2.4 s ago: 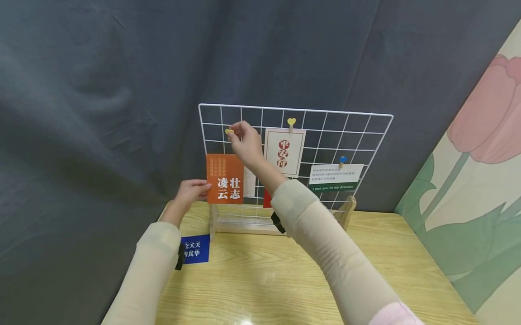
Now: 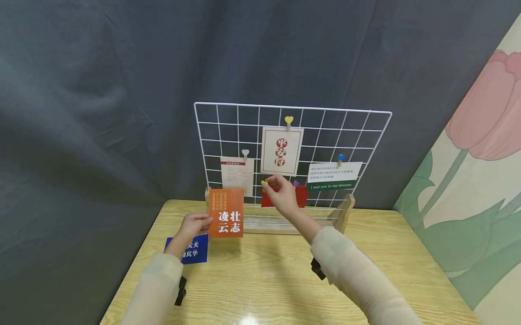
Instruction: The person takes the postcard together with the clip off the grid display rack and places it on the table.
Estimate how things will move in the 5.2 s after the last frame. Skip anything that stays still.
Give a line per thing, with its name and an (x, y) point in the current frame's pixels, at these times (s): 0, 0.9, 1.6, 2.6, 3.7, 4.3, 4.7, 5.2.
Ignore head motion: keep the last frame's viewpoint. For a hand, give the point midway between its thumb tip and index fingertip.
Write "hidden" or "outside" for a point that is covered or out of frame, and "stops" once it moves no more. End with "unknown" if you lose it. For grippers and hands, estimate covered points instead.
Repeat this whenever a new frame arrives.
orange postcard with white Chinese characters: (226, 213) (226, 229) (226, 238) (227, 245) (226, 252) stops
wooden clip with yellow heart: (265, 185) (273, 199) (285, 212) (322, 247) (350, 271) (358, 282) hidden hidden
left hand: (217, 218) (218, 234) (219, 243) (221, 250) (219, 253) stops
right hand: (270, 184) (279, 199) (291, 212) (329, 245) (360, 272) (368, 281) (371, 286) (375, 291)

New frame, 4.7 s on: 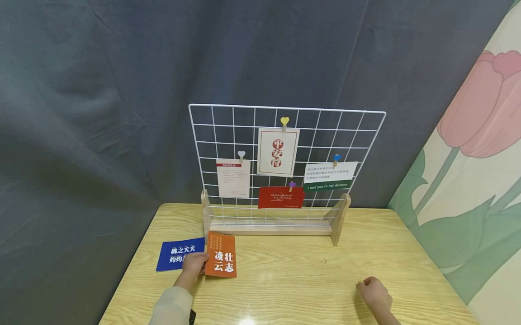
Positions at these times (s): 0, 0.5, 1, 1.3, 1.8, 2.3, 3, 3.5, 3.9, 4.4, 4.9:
left hand: (216, 254) (214, 256) (214, 256) (215, 256) (214, 256) (214, 255) (212, 255) (209, 254) (204, 248) (203, 239) (202, 231)
right hand: (368, 285) (373, 289) (374, 291) stops

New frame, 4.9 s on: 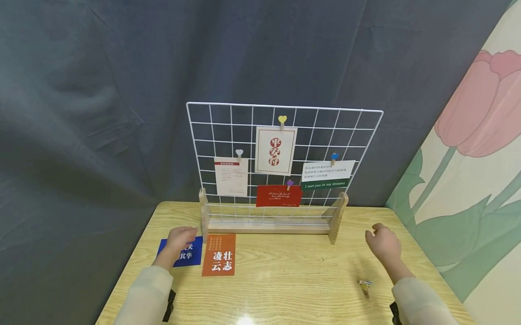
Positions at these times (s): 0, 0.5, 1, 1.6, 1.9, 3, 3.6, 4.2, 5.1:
left hand: (201, 229) (201, 221) (206, 212) (208, 204) (213, 199) (220, 181) (224, 175) (228, 171) (232, 166)
right hand: (378, 230) (376, 218) (377, 207) (378, 199) (377, 195) (370, 184) (366, 179) (362, 174) (353, 167)

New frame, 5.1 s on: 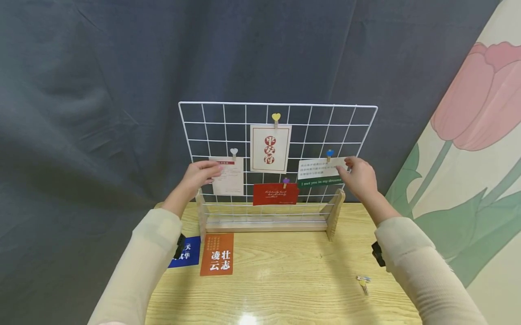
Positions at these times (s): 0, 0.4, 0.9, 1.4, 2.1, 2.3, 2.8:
left hand: (227, 165) (231, 164) (237, 162) (241, 161) (246, 161) (248, 161) (251, 162)
right hand: (348, 164) (341, 160) (332, 156) (322, 153) (309, 148) (306, 146) (300, 142)

